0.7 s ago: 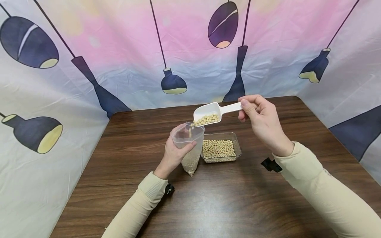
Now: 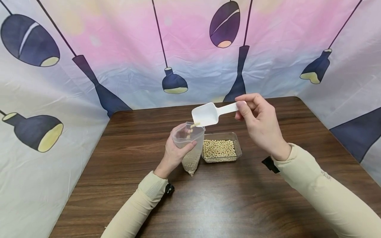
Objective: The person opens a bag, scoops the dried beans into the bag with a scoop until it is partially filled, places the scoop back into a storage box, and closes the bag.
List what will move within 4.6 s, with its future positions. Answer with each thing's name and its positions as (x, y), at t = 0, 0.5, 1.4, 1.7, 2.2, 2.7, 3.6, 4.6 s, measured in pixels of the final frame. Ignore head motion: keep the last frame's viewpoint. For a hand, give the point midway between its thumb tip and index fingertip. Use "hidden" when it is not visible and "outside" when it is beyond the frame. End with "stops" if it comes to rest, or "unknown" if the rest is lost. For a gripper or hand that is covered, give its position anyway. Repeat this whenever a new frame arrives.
white plastic scoop: (213, 113) (233, 135) (227, 147) (224, 148) (224, 143) (233, 127) (215, 109) (215, 107)
right hand: (232, 102) (232, 121) (237, 139) (235, 142) (238, 140) (248, 127) (236, 100) (236, 95)

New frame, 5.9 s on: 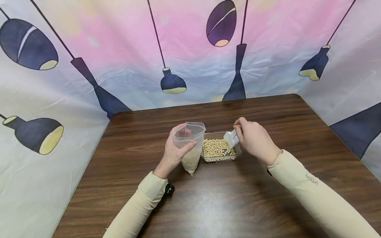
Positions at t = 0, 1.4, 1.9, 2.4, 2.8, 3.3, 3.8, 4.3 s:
white plastic scoop: (232, 138) (226, 135) (226, 118) (212, 119) (209, 119) (209, 115) (222, 116) (232, 144)
right hand: (232, 126) (240, 132) (242, 114) (230, 107) (226, 106) (226, 105) (229, 110) (229, 132)

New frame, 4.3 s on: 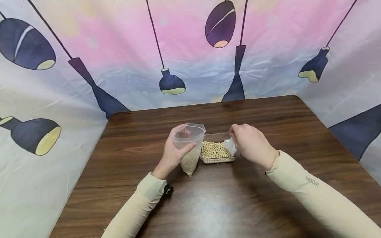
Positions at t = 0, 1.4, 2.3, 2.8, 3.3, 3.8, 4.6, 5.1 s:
white plastic scoop: (230, 145) (219, 147) (228, 123) (215, 119) (208, 118) (207, 117) (229, 141) (222, 141)
right hand: (228, 134) (232, 140) (245, 119) (234, 111) (226, 107) (223, 106) (228, 132) (231, 130)

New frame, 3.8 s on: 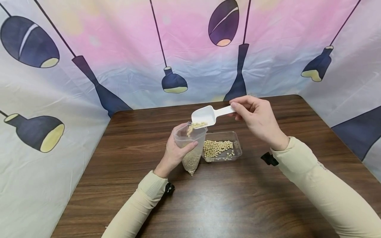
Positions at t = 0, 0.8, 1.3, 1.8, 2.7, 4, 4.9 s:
white plastic scoop: (210, 115) (231, 140) (224, 140) (218, 144) (227, 126) (211, 114) (230, 142)
right hand: (226, 104) (230, 131) (233, 129) (230, 136) (243, 122) (229, 104) (227, 133)

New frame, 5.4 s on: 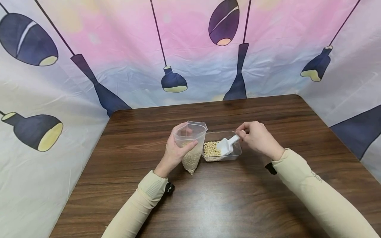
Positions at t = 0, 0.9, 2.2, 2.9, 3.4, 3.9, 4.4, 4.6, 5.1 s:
white plastic scoop: (227, 145) (218, 146) (226, 115) (211, 115) (210, 116) (232, 131) (230, 137) (224, 140) (217, 144)
right hand: (232, 133) (232, 140) (247, 110) (231, 105) (228, 109) (234, 118) (234, 124) (232, 128) (228, 136)

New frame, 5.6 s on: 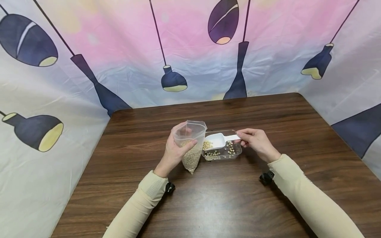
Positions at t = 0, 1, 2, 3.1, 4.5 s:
white plastic scoop: (219, 140) (219, 114) (226, 132) (213, 149) (213, 149)
clear zip bag: (190, 146) (190, 147) (190, 146) (190, 146) (178, 141)
left hand: (186, 132) (186, 132) (185, 131) (181, 119) (162, 136)
right hand: (232, 134) (241, 106) (238, 123) (198, 133) (181, 130)

